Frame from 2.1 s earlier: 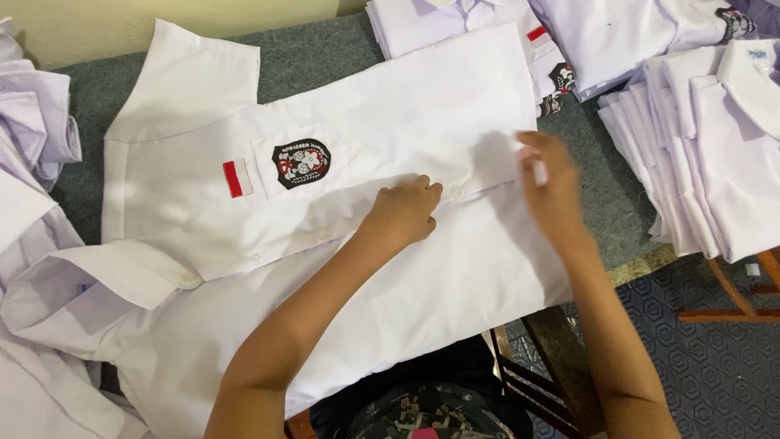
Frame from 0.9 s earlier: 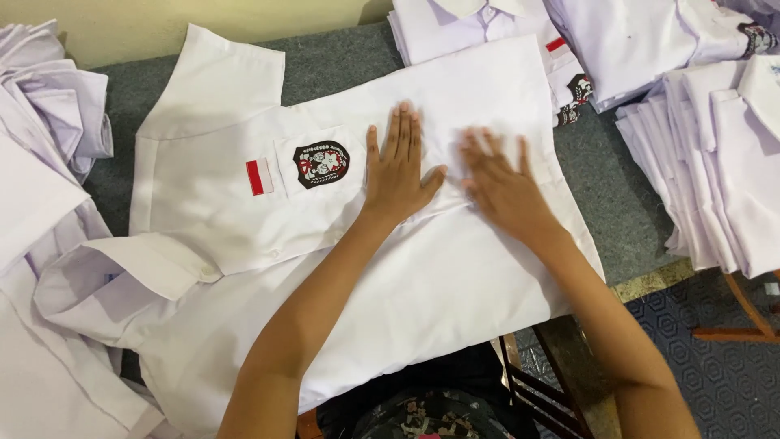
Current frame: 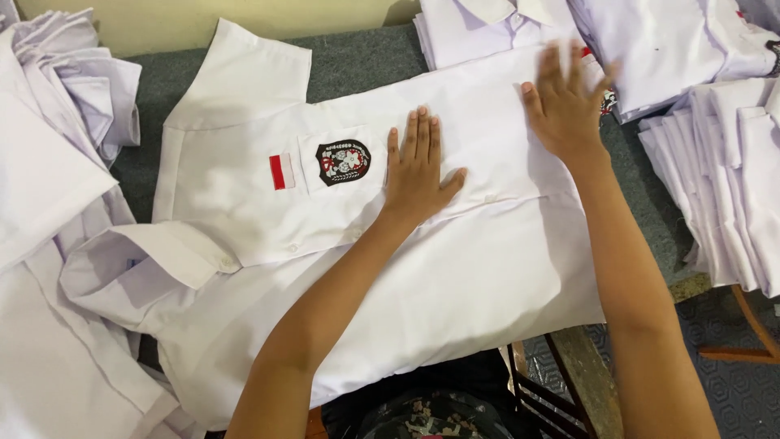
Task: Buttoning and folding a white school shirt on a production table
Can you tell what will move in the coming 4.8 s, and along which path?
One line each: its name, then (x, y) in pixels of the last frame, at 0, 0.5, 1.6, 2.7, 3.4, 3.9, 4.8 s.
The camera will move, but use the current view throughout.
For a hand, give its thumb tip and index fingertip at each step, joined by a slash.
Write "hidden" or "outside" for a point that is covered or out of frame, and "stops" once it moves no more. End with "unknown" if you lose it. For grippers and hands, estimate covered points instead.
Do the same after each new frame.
white short-sleeved school shirt with badge: (366, 229) (366, 229) (360, 241) (333, 306) (350, 290) (348, 355) (371, 388)
left hand: (464, 169)/(433, 118) (454, 158)/(438, 118) (178, 330)/(157, 344) (149, 267)/(118, 265) (237, 338)/(230, 368) (198, 310)/(183, 334) (140, 226)/(156, 233)
right hand: (525, 84)/(543, 49) (478, 212)/(478, 169) (570, 155)/(605, 181) (603, 306)/(625, 337) (399, 171)/(404, 167) (527, 340)/(516, 326) (535, 169)/(536, 160)

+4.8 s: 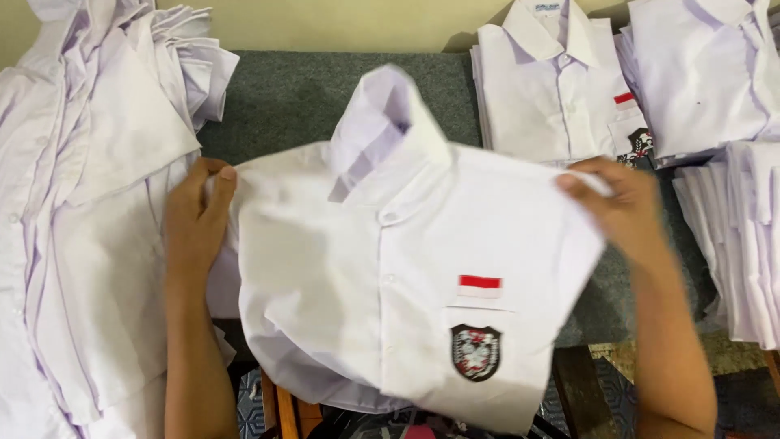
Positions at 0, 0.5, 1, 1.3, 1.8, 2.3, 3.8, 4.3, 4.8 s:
white short-sleeved school shirt with badge: (385, 341) (430, 296) (428, 301) (428, 297) (426, 297) (426, 295) (423, 292) (425, 295) (428, 299)
left hand: (228, 169)/(235, 181) (304, 152)/(289, 144) (396, 124)/(400, 125) (423, 134)/(421, 120) (418, 123)/(419, 111) (419, 103)/(409, 129) (405, 97)/(404, 110) (405, 116)/(393, 126) (382, 111)/(387, 112)
right hand: (561, 183)/(563, 177) (578, 131)/(589, 120) (447, 126)/(444, 124) (456, 119)/(447, 127) (441, 132)/(442, 135) (459, 138)/(467, 155) (447, 131)/(447, 142) (435, 139)/(439, 126) (466, 114)/(456, 125)

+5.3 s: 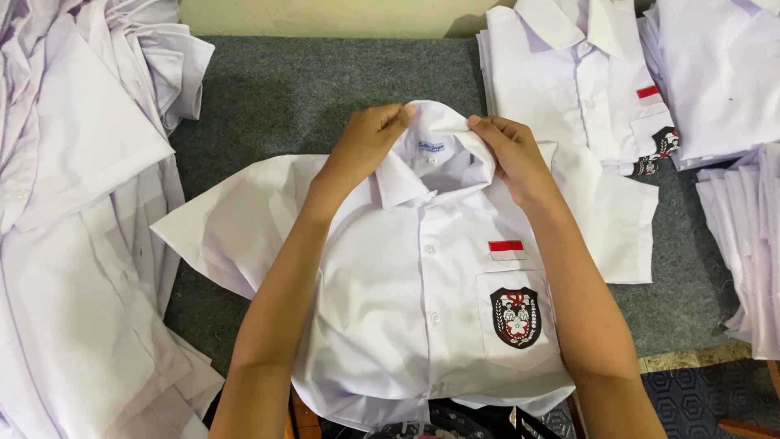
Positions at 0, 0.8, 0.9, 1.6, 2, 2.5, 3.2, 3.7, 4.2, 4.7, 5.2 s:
left hand: (409, 111)/(406, 135) (395, 98)/(403, 115) (398, 99)/(405, 117) (406, 117)/(415, 120) (406, 125)/(415, 127) (413, 107)/(414, 119) (399, 94)/(406, 102) (421, 133)/(414, 102) (406, 126)/(412, 110) (420, 118)/(415, 118) (390, 142)/(397, 126)
right hand: (475, 121)/(470, 138) (478, 122)/(467, 143) (476, 116)/(464, 143) (443, 147)/(450, 135) (447, 140)/(446, 126) (440, 138)/(449, 137) (410, 162)/(436, 166) (410, 167)/(421, 174) (458, 123)/(473, 104) (467, 122)/(471, 111) (477, 129)/(476, 147)

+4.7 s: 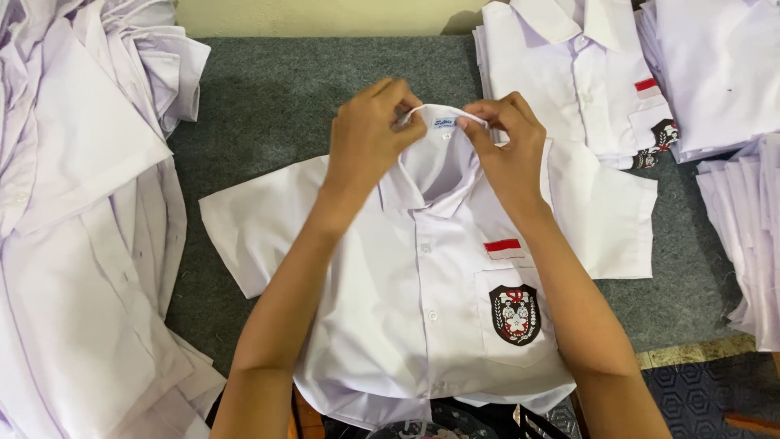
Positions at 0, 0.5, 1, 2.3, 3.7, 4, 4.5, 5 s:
white short-sleeved school shirt with badge: (430, 313) (430, 314) (433, 311) (431, 310) (431, 311) (431, 310) (429, 311) (424, 297)
left hand: (415, 116)/(411, 116) (386, 141)/(393, 125) (378, 112)/(369, 128) (401, 112)/(392, 116) (399, 112)/(401, 115) (396, 131)/(386, 113) (356, 143)/(336, 158) (304, 113)/(267, 139)
right hand: (463, 119)/(466, 108) (473, 125)/(473, 144) (488, 115)/(484, 107) (457, 120)/(464, 109) (468, 112)/(467, 108) (462, 127)/(463, 108) (453, 137)/(474, 123) (478, 114)/(524, 97)

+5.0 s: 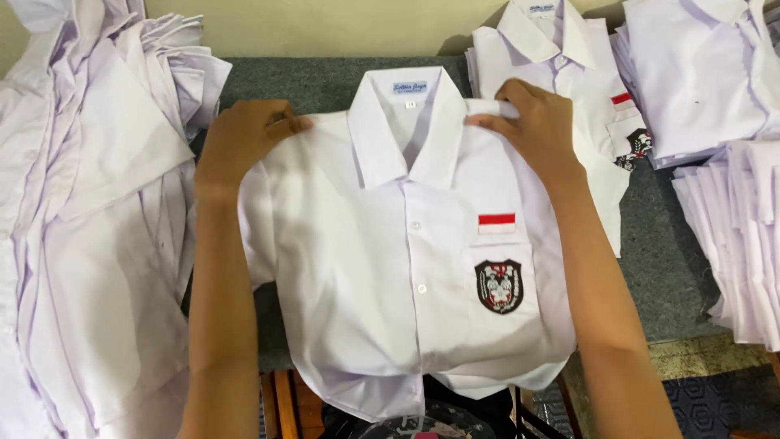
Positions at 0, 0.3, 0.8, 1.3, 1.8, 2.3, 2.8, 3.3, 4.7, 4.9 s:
left hand: (316, 118)/(282, 142) (322, 134)/(317, 128) (391, 152)/(377, 121) (395, 154)/(377, 121) (398, 151)/(392, 119) (390, 146)/(375, 112) (390, 147)/(374, 115) (385, 146)/(377, 111) (303, 153)/(302, 140) (286, 155)/(266, 160)
right hand: (468, 121)/(507, 107) (447, 126)/(447, 108) (406, 146)/(416, 120) (405, 147)/(416, 120) (405, 146)/(402, 122) (404, 142)/(411, 112) (405, 141)/(417, 112) (405, 147)/(402, 121) (393, 170)/(379, 164) (383, 188)/(372, 171)

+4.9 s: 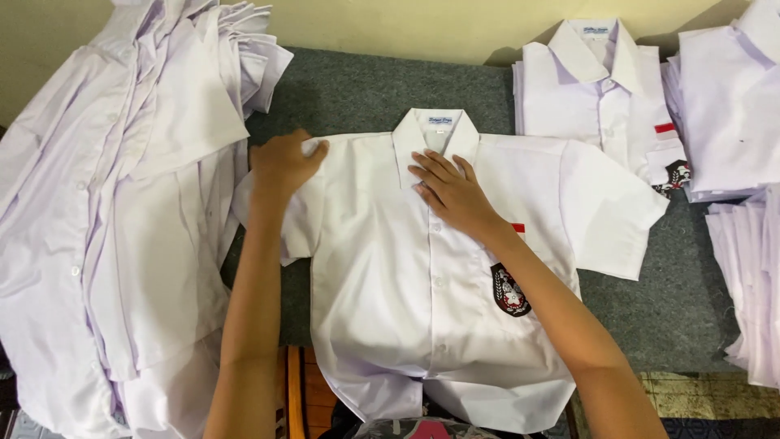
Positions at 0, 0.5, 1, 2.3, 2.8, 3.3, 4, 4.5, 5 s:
left hand: (330, 146)/(309, 148) (239, 184)/(229, 179) (319, 231)/(323, 195) (258, 277)/(243, 315) (267, 292)/(253, 311) (294, 295)/(287, 292) (287, 240)/(251, 213) (392, 188)/(380, 150) (437, 155)/(433, 125)
right hand: (419, 188)/(409, 171) (420, 191)/(410, 173) (416, 193)/(409, 172) (416, 192)/(407, 172) (416, 192)/(407, 172) (416, 194)/(407, 173) (417, 192)/(408, 172) (419, 192)/(410, 172) (486, 172)/(492, 144)

